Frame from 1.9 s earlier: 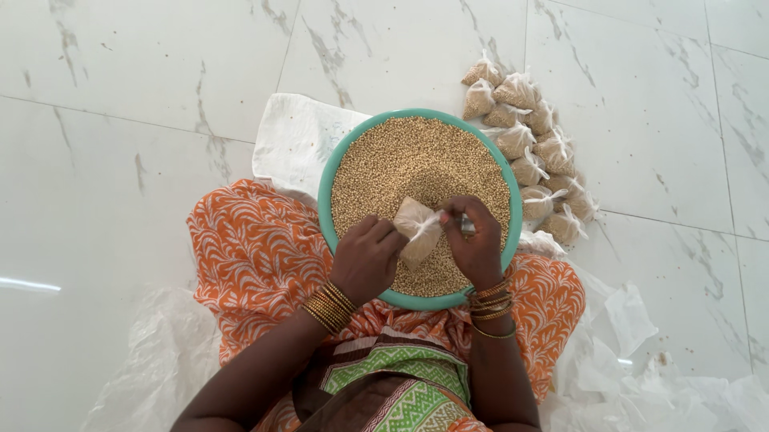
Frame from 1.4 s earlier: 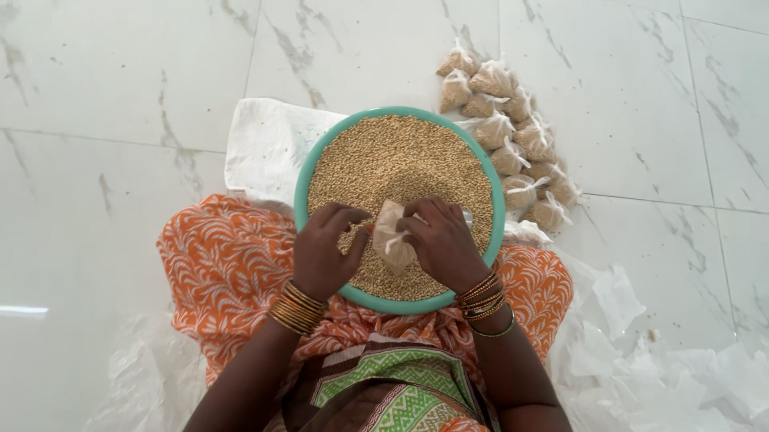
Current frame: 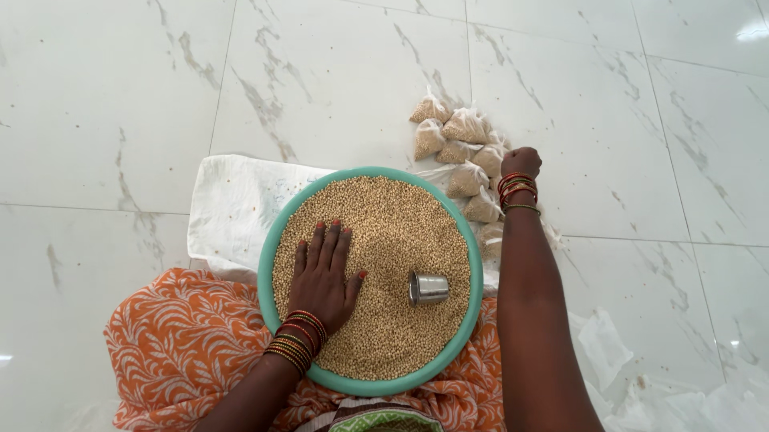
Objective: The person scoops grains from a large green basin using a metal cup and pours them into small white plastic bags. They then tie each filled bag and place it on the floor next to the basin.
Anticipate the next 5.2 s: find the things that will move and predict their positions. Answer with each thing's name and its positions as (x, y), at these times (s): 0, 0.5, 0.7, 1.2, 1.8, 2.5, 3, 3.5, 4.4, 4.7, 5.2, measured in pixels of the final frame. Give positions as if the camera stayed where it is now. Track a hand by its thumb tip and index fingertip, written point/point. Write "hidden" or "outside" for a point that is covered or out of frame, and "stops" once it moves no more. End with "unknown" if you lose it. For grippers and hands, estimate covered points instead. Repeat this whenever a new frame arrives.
small white plastic bag: hidden hidden hidden hidden (608, 305) (386, 348) (358, 307) (374, 299) (334, 333) (334, 340) (341, 360)
left hand: (360, 269)/(344, 227) (365, 270)/(346, 228) (366, 272)/(348, 229) (336, 302)/(329, 259) (327, 326)/(330, 292) (355, 345)/(355, 309) (318, 304)/(308, 289) (340, 320)/(333, 307) (378, 362)/(349, 348) (356, 354)/(345, 349) (321, 371)/(336, 361)
right hand: (511, 150)/(510, 154) (569, 294)/(581, 289) (564, 346)/(573, 334) (586, 344)/(604, 338) (648, 316)/(639, 311) (423, 351)/(427, 325) (413, 361)/(421, 291) (389, 332)/(407, 298) (385, 347)/(382, 338) (370, 361)/(364, 345) (428, 315)/(426, 277)

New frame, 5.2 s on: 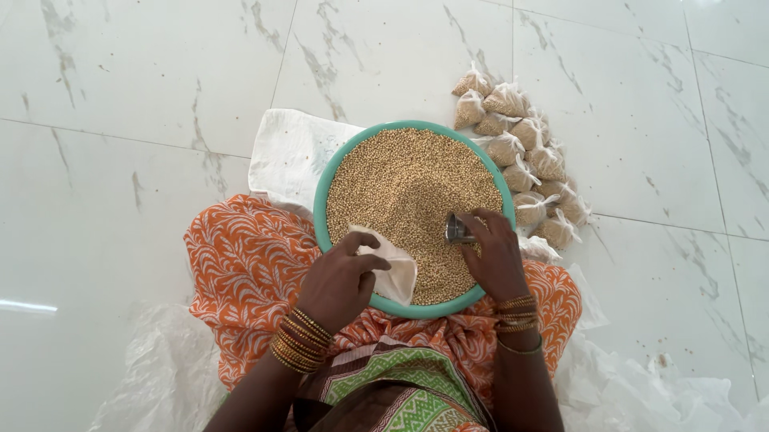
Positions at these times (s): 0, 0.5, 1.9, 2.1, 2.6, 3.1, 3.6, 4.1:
small white plastic bag: (387, 265) (345, 250) (354, 263) (355, 263) (360, 260) (360, 258) (358, 264) (370, 252)
small steel cup: (463, 228) (421, 276) (418, 211) stops
left hand: (369, 272)/(383, 266) (327, 251)/(341, 220) (338, 259)/(346, 264) (338, 258)/(345, 263) (341, 259)/(347, 265) (343, 264)/(352, 255) (344, 263)/(354, 246) (349, 259)/(357, 227)
right hand: (461, 248)/(463, 212) (419, 283)/(419, 255) (398, 246)/(430, 191) (393, 256)/(416, 199) (397, 261)/(414, 207) (394, 258)/(405, 208) (401, 257)/(415, 208) (406, 252)/(427, 204)

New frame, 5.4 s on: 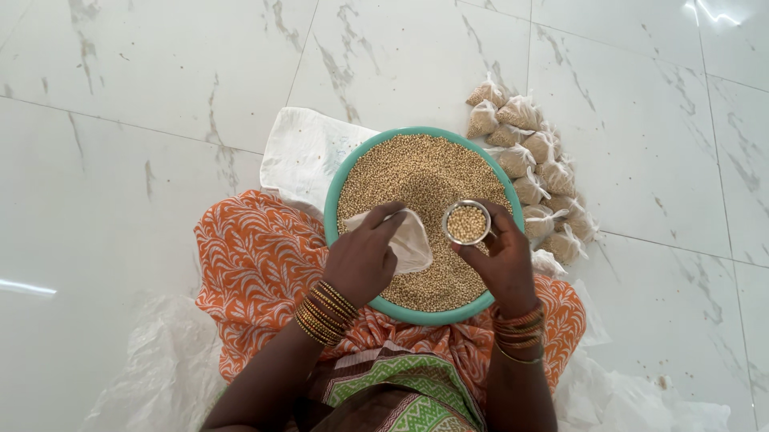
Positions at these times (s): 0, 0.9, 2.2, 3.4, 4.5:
small steel cup: (466, 223) (476, 239) (439, 240) (439, 234) (444, 214)
right hand: (451, 246)/(469, 204) (459, 263)/(479, 214) (429, 258)/(433, 211) (425, 235)/(446, 230) (431, 229)/(464, 194)

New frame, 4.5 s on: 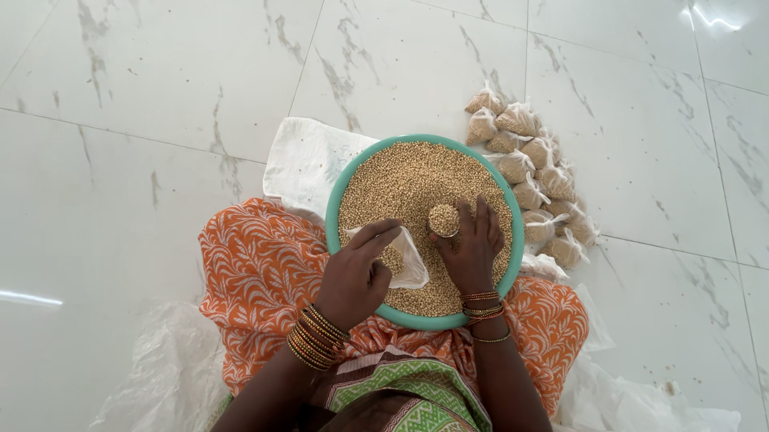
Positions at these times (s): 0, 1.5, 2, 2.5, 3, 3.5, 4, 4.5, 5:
small white plastic bag: (400, 257) (404, 259) (412, 253) (410, 254) (412, 257) stops
small steel cup: (445, 221) (447, 225) (447, 225) (446, 224) (472, 229) (476, 251) (473, 254) (479, 256) (483, 255)
left hand: (379, 264)/(398, 228) (384, 268)/(403, 233) (395, 256)/(411, 223) (387, 251)/(404, 234) (387, 256)/(407, 235) (392, 259)/(415, 231) stops
right hand: (432, 235)/(464, 201) (442, 234)/(438, 208) (437, 233)/(448, 204) (434, 237)/(458, 207) (457, 246)/(474, 213) (471, 276)/(493, 235) (463, 281)/(484, 236) stops

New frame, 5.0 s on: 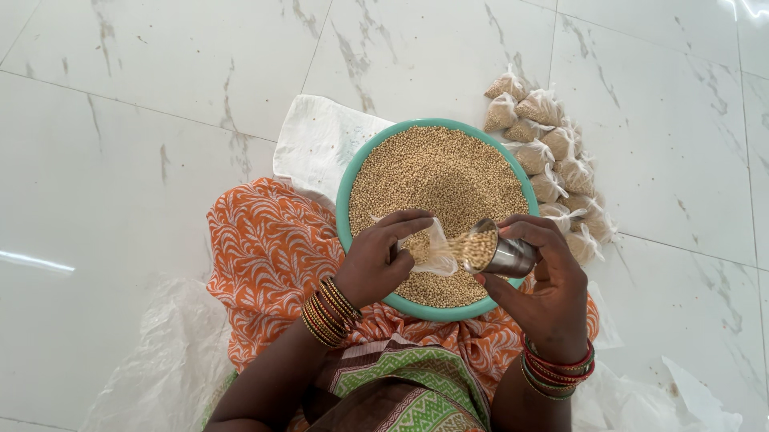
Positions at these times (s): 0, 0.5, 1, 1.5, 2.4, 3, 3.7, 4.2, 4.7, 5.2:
small white plastic bag: (428, 247) (428, 247) (427, 247) (427, 247) (425, 248) (426, 245) (436, 281) (443, 272) (456, 271) (433, 292)
small steel cup: (499, 251) (500, 248) (495, 246) (485, 247) (491, 223) (476, 236) (459, 250) stops
left hand: (403, 255)/(431, 220) (403, 253)/(430, 220) (404, 253)/(429, 219) (404, 253)/(429, 220) (400, 253)/(426, 220) (387, 227)/(395, 229) (415, 262)/(396, 257) (423, 275)/(417, 263) (435, 265)/(428, 260) (436, 260)/(435, 279)
right hand: (478, 277)/(505, 230) (476, 273)/(496, 228) (468, 271)/(489, 226) (462, 271)/(478, 226) (472, 253)/(481, 211) (455, 248)/(454, 239) (470, 288)/(477, 282) (475, 270)/(467, 254) (494, 268)/(499, 261) (486, 283)/(487, 278)

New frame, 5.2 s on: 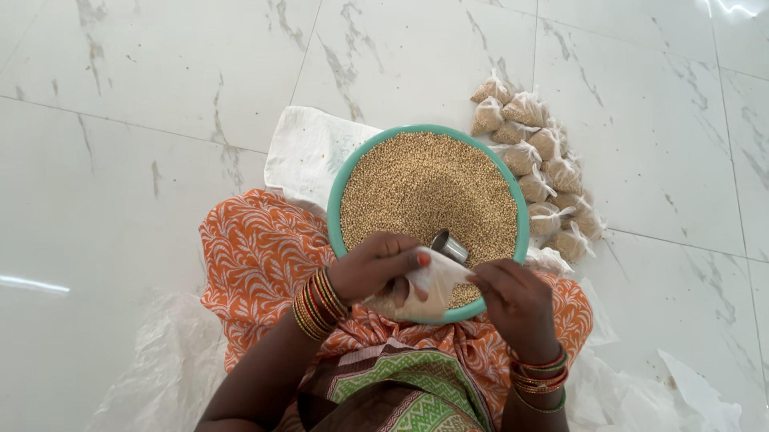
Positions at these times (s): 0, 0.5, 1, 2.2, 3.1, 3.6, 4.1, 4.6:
small white plastic bag: (423, 288) (424, 291) (426, 312) (439, 297) (436, 284) (435, 278) (424, 267) (421, 267)
left hand: (424, 257)/(424, 275) (444, 263)/(443, 270) (446, 284)/(449, 284) (438, 278)/(431, 276) (427, 268)/(426, 261) (426, 291)/(429, 282) (425, 271)/(429, 271) (428, 278)/(422, 277)
right hand: (475, 277)/(475, 272) (431, 290)/(438, 286) (462, 277)/(464, 277) (448, 266)/(451, 265) (424, 283)/(430, 264) (433, 281)/(439, 272) (437, 278)/(442, 260) (435, 275)/(437, 268)

